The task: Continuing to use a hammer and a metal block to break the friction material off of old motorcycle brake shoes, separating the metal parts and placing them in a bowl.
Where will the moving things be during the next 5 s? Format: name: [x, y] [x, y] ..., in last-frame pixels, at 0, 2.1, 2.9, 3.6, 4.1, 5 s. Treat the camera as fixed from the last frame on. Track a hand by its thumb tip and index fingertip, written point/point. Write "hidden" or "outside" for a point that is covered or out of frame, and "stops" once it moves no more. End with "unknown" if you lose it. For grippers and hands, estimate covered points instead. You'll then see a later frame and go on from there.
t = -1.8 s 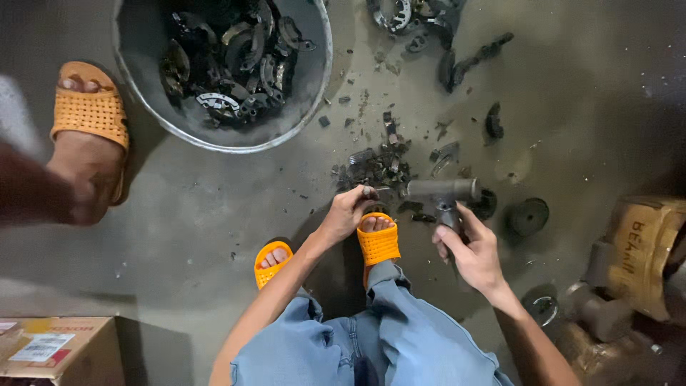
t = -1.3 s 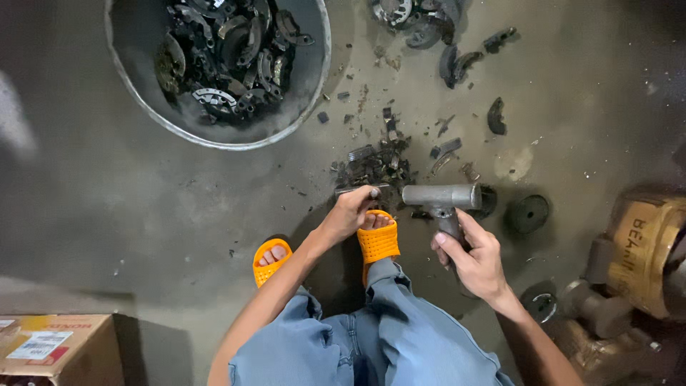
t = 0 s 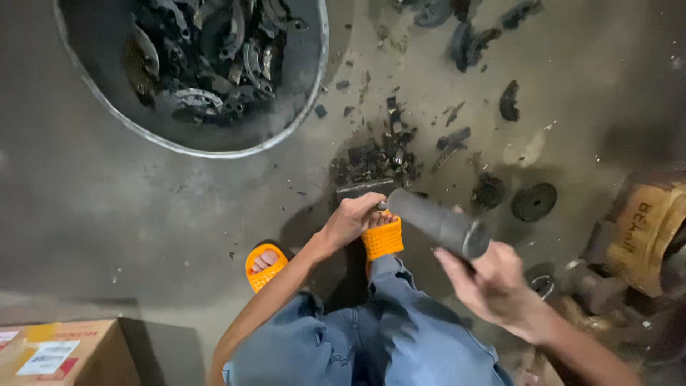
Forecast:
metal hammer: [450, 236] [427, 205] [427, 206] [437, 203] [455, 213] [419, 197]
steel chisel: [381, 205] [382, 198] [356, 190] [376, 205] [381, 204] [358, 197]
left hand: [380, 215]/[383, 211] [384, 221]/[392, 205] [364, 200]/[369, 192] [375, 215]/[379, 209] [382, 219]/[386, 210] [365, 210]/[367, 208]
right hand: [440, 261]/[457, 223] [427, 232]/[423, 207] [432, 232]/[425, 213] [442, 241]/[447, 207] [446, 243]/[445, 222] [429, 230]/[426, 194]

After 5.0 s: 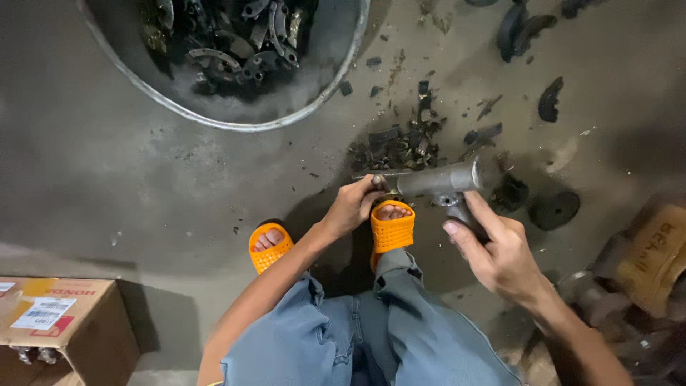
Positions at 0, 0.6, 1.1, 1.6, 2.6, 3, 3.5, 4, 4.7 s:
metal hammer: [450, 195] [443, 188] [400, 185] [460, 204] [423, 182] [417, 201] [499, 224] [508, 239] [457, 222]
steel chisel: [377, 182] [379, 184] [375, 192] [393, 194] [381, 188] [390, 186] [400, 184] [408, 193] hidden
left hand: [383, 197]/[385, 195] [383, 198]/[386, 194] [383, 205]/[393, 192] [385, 209]/[394, 199] [385, 203]/[394, 201] [386, 203]/[397, 200] [397, 202]/[404, 198] [392, 206]/[407, 201] [407, 213]/[415, 209]
right hand: [456, 232]/[458, 192] [450, 225]/[453, 185] [419, 215]/[410, 183] [455, 239]/[467, 238] [440, 217]/[426, 187] [440, 229]/[426, 198] [495, 254]/[501, 228] [502, 271]/[503, 271] [468, 259]/[472, 227]

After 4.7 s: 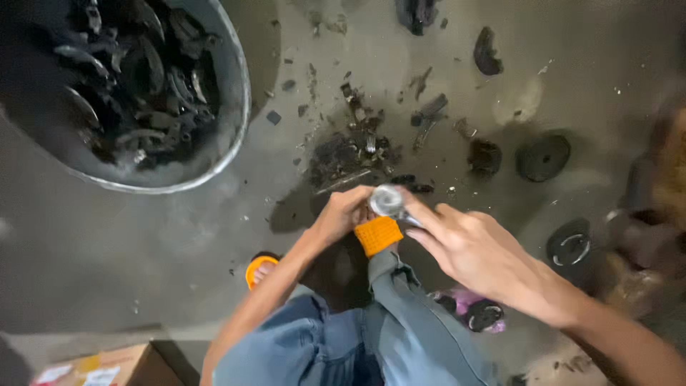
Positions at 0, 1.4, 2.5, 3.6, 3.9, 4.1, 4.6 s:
metal hammer: [394, 208] [459, 207] [442, 184] [420, 182] [411, 185] [505, 184] [478, 203]
steel chisel: hidden [341, 185] [366, 181] [380, 189] [382, 185] [378, 184] [343, 187]
left hand: [374, 207]/[379, 201] [340, 201]/[342, 192] [372, 203]/[372, 193] [382, 203]/[384, 191] [379, 203]/[385, 196] [369, 196]/[376, 186] [346, 203]/[350, 198]
right hand: [417, 241]/[410, 209] [453, 226]/[463, 212] [449, 214]/[454, 185] [439, 217]/[436, 192] [432, 225]/[414, 189] [488, 218]/[502, 227] [477, 231]/[468, 230]

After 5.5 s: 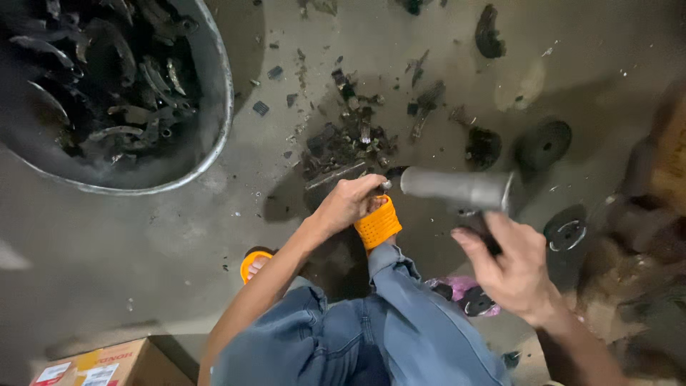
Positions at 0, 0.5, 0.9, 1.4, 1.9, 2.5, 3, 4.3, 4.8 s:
metal hammer: [467, 206] [427, 205] [514, 238] [429, 205] [460, 190] [451, 216] [466, 193] [455, 190] [466, 199]
steel chisel: [385, 186] [379, 186] [388, 190] [384, 192] [373, 186] [286, 133] stops
curved brake shoe: hidden hidden hidden hidden hidden hidden hidden outside [308, 190]
left hand: [378, 197]/[387, 192] [381, 200]/[388, 189] [375, 203]/[386, 196] [373, 202]/[388, 198] [361, 195]/[372, 184] [358, 188]/[360, 183] [186, 168]/[108, 135] outside [330, 207]/[319, 179]
right hand: [460, 234]/[463, 224] [455, 251]/[448, 231] [493, 255]/[492, 232] [436, 243]/[435, 225] [445, 221]/[451, 209] [444, 250]/[449, 236] [462, 214]/[476, 199] [451, 214]/[460, 192] [472, 224]/[472, 207]

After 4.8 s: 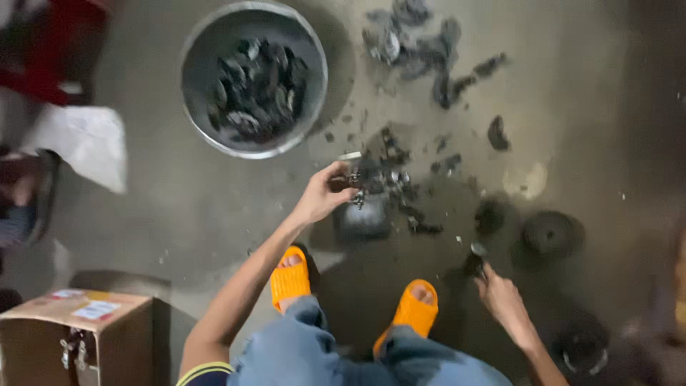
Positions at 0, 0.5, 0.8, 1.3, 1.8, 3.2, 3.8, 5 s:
metal hammer: [475, 263] [482, 263] [482, 261] [478, 255] [463, 251] [357, 193] [406, 193] [370, 202]
steel chisel: [347, 157] [347, 157] [347, 157] [353, 145] [337, 189] [354, 212] [344, 192] [352, 209]
curved brake shoe: [346, 184] [367, 222] [372, 218] stops
left hand: [358, 197]/[357, 176] [361, 230]/[356, 218] [364, 223]/[357, 205] [350, 162]/[349, 152] [342, 198]/[339, 191] [362, 218]/[366, 213] [354, 210]/[355, 204] [354, 223]/[358, 216]
right hand: [477, 286]/[481, 274] [479, 285]/[489, 277] [475, 281]/[491, 274] [474, 270]/[485, 271] [460, 274]/[474, 263] [361, 210]/[358, 195] [403, 221]/[405, 215] [378, 224]/[370, 200]

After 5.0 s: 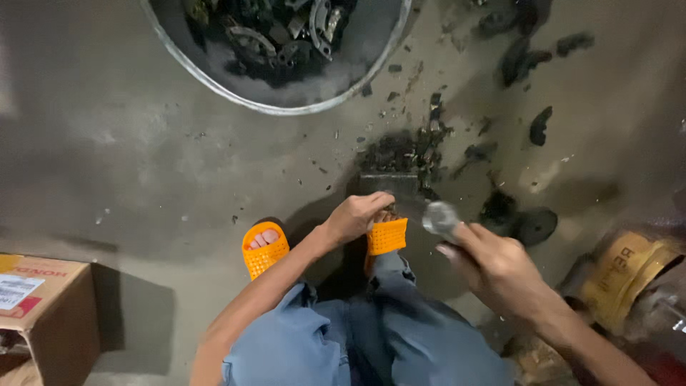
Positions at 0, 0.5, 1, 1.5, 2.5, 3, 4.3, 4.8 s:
metal hammer: [443, 225] [452, 216] [444, 184] [429, 196] [470, 221] [437, 201] [487, 232] [447, 217]
steel chisel: [389, 203] [382, 199] [355, 174] [382, 185] [385, 197] [382, 197] [392, 201] [393, 199]
left hand: [384, 215]/[395, 211] [380, 208]/[385, 204] [362, 189]/[363, 180] [385, 199]/[388, 196] [387, 210]/[390, 204] [382, 209]/[391, 203] [384, 208]/[397, 202] [391, 212]/[404, 204]
right hand: [450, 256]/[446, 226] [446, 247]/[448, 226] [440, 208]/[445, 190] [426, 216]/[430, 194] [460, 248]/[470, 221] [454, 232]/[459, 214] [480, 260]/[490, 248] [465, 249]/[475, 213]

